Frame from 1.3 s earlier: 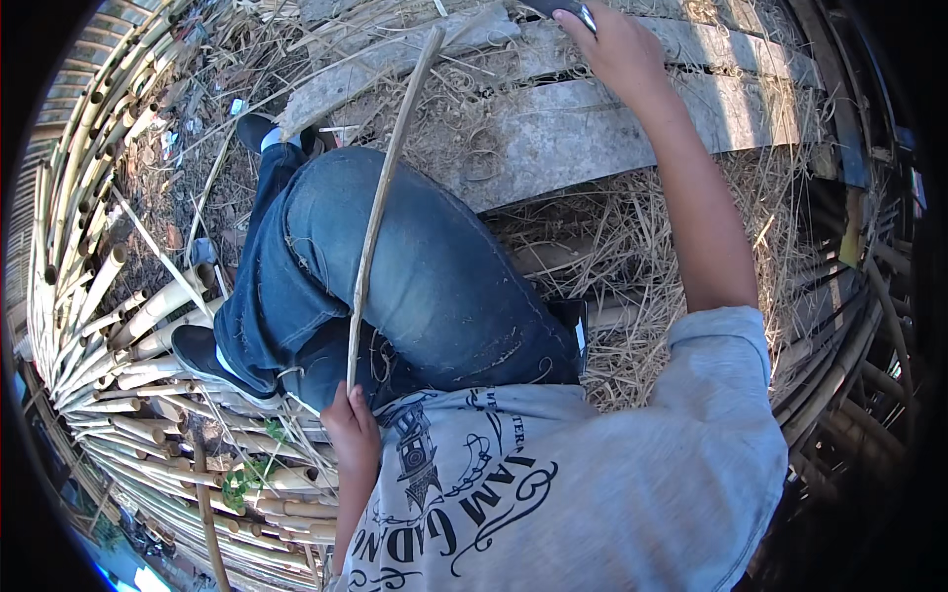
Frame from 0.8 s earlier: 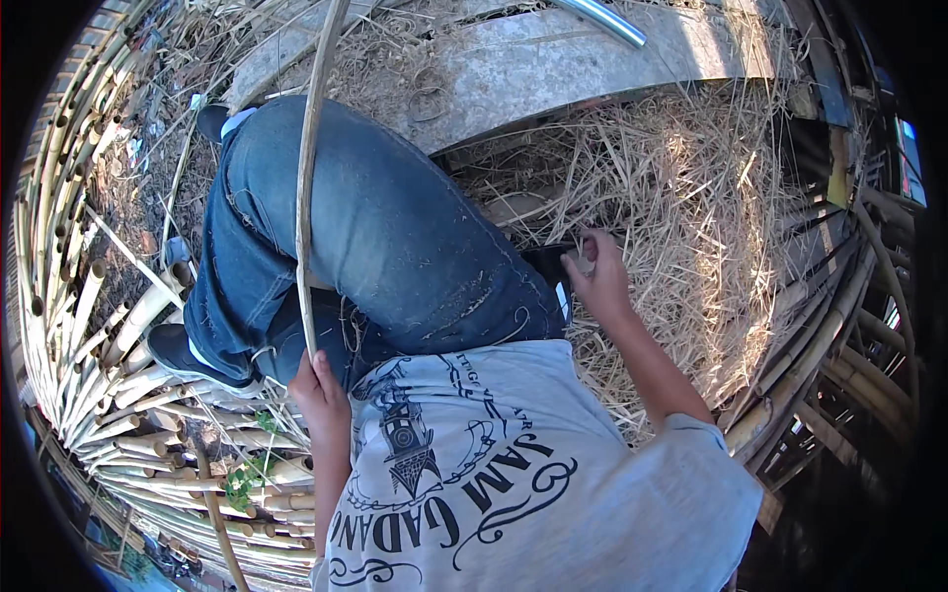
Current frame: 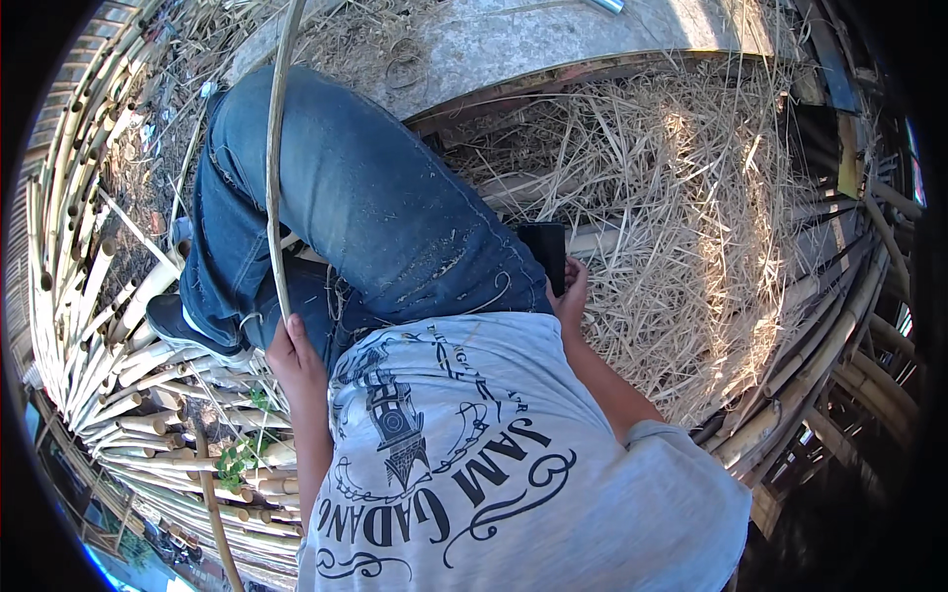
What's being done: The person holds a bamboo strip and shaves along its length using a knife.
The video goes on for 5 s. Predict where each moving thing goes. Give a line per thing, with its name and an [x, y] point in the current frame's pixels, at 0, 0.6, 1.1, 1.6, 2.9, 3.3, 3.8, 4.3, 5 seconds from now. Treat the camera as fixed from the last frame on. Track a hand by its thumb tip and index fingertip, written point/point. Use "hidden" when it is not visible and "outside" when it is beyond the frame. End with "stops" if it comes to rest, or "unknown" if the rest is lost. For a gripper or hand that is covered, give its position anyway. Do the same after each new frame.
long thin bamboo strip: [273, 163] [271, 163] [322, 151] [363, 158] [373, 164] [376, 161] [373, 156] [367, 164] [366, 161]
broad-bladed knife with metal handle: [604, 3] [604, 3] [604, 3] outside outside [387, 25] [378, 44] [382, 38] outside
left hand: [290, 313]/[302, 337] [290, 316]/[301, 341] [311, 325]/[318, 344] [327, 329]/[328, 347] stops
right hand: [539, 275]/[565, 262] [539, 275]/[565, 263] outside outside outside [480, 2]/outside [480, 18]/outside [479, 21]/outside [489, 9]/outside

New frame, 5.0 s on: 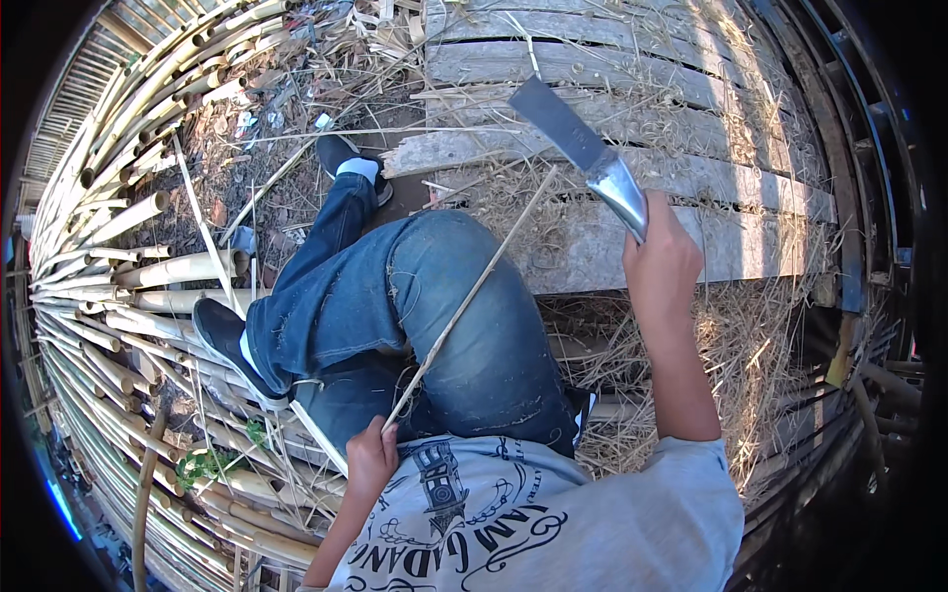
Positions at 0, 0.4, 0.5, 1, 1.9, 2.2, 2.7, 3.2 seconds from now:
broad-bladed knife with metal handle: [592, 160] [633, 163] [590, 193] [625, 151] [549, 215] [572, 186] [583, 183] [618, 165]
right hand: [630, 239]/[636, 212] [635, 233]/[653, 222] [617, 247]/[633, 227] [613, 236]/[627, 205] [602, 259]/[614, 228] [600, 256]/[613, 224] [594, 272]/[601, 238] [615, 251]/[629, 217]

